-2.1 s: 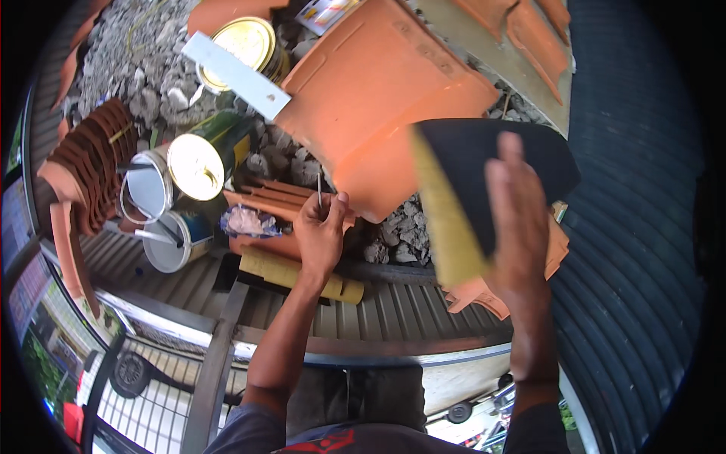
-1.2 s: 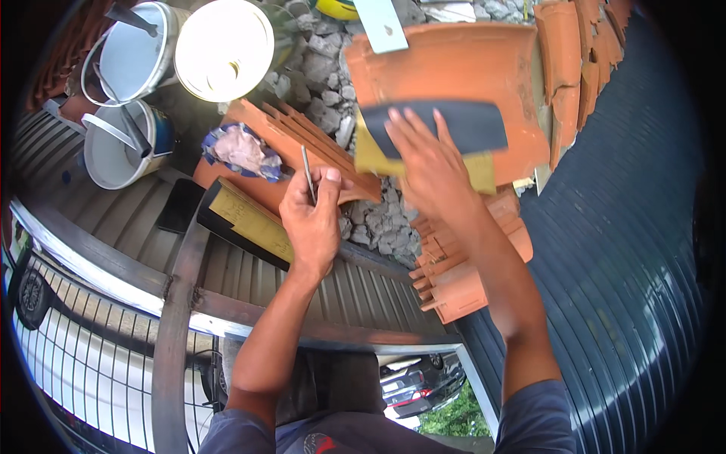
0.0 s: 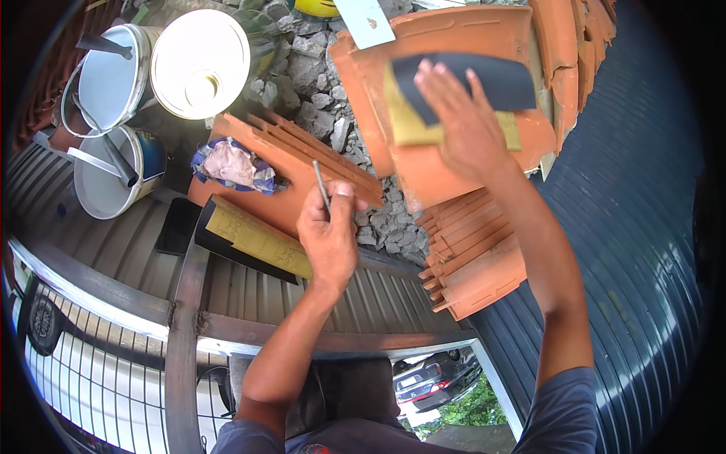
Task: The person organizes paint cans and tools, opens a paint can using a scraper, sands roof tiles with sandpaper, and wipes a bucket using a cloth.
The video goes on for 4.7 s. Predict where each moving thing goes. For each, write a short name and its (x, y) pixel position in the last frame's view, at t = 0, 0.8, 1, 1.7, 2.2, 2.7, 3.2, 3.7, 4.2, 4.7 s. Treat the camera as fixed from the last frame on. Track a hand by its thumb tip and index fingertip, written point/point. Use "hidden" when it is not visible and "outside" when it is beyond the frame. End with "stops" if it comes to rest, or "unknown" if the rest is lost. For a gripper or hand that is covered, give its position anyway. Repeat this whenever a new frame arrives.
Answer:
folded black and yellow sandpaper sheet: (459, 96) (488, 61) (471, 61) (459, 173) (439, 194) (329, 260) (442, 251) (477, 134) (447, 95) (452, 104)
thin metal rod: (323, 193) (367, 214) (380, 210) (321, 217) (320, 231) (480, 132) (376, 220) (281, 298) (258, 317) (256, 314)
left hand: (348, 183)/(356, 188) (387, 205)/(391, 210) (398, 203)/(401, 208) (343, 211)/(346, 213) (330, 199)/(337, 203) (486, 141)/(488, 124) (359, 174)/(354, 147) (311, 291)/(314, 278) (282, 309)/(286, 300) (282, 305)/(284, 302)
right hand: (450, 114)/(425, 68) (485, 83)/(446, 43) (467, 84)/(429, 48) (441, 209)/(415, 166) (429, 188)/(472, 181) (359, 276)/(366, 250) (460, 280)/(493, 258) (436, 152)/(442, 131) (407, 131)/(394, 95) (401, 133)/(406, 93)

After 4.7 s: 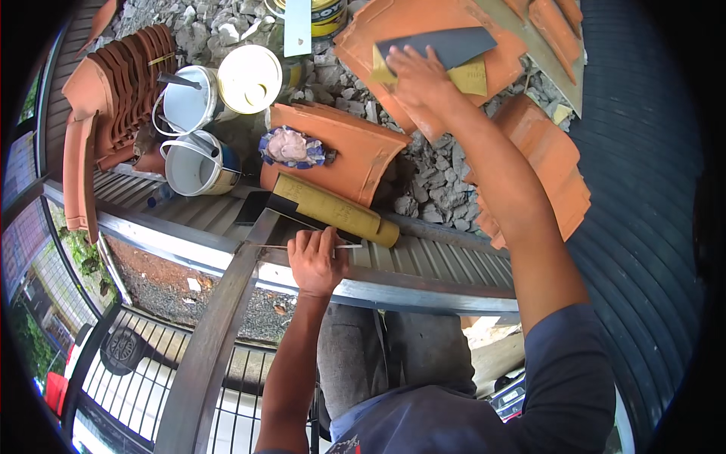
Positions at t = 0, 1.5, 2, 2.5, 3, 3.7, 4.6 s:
folded black and yellow sandpaper sheet: (433, 59) (438, 109) (302, 171) (309, 180) stops
thin metal rod: (310, 246) (314, 243) (318, 240) (219, 359) (177, 414) (130, 331) hidden
left hand: (333, 238)/(333, 232) (338, 244)/(332, 234) (342, 240)/(337, 235) (338, 320)/(343, 317) (186, 416)/(178, 406) (131, 331)/(132, 321) (183, 169)/(176, 158)
right hand: (397, 88)/(390, 62) (379, 136)/(378, 119) (307, 183)/(314, 137) (425, 327)/(445, 306) (342, 390)/(348, 375) (146, 318)/(150, 304) (289, 154)/(307, 145)

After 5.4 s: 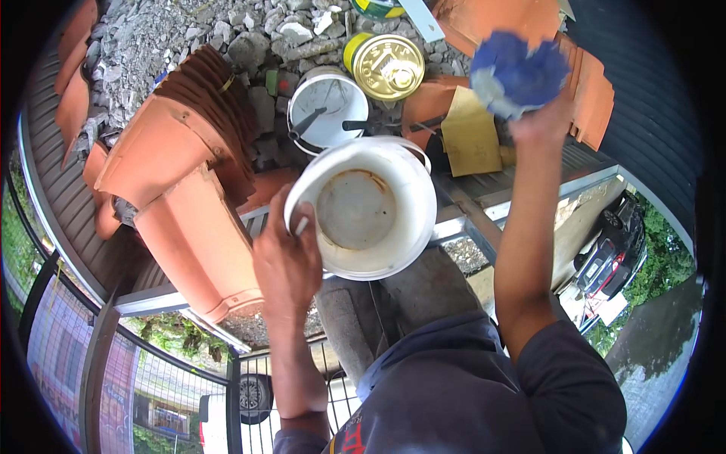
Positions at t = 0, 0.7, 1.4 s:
thin metal rod: (301, 228) (352, 227) (357, 278)
white plastic bucket with blue label: (361, 209) (411, 253) (407, 299)
crumpled blue and pink cloth: (518, 74) (454, 203) (394, 294)
left hand: (312, 210)/(298, 185) (364, 220)/(360, 214) (374, 268)/(372, 244)
right hand: (555, 65)/(535, 42) (394, 276)/(383, 274) (371, 281)/(378, 278)

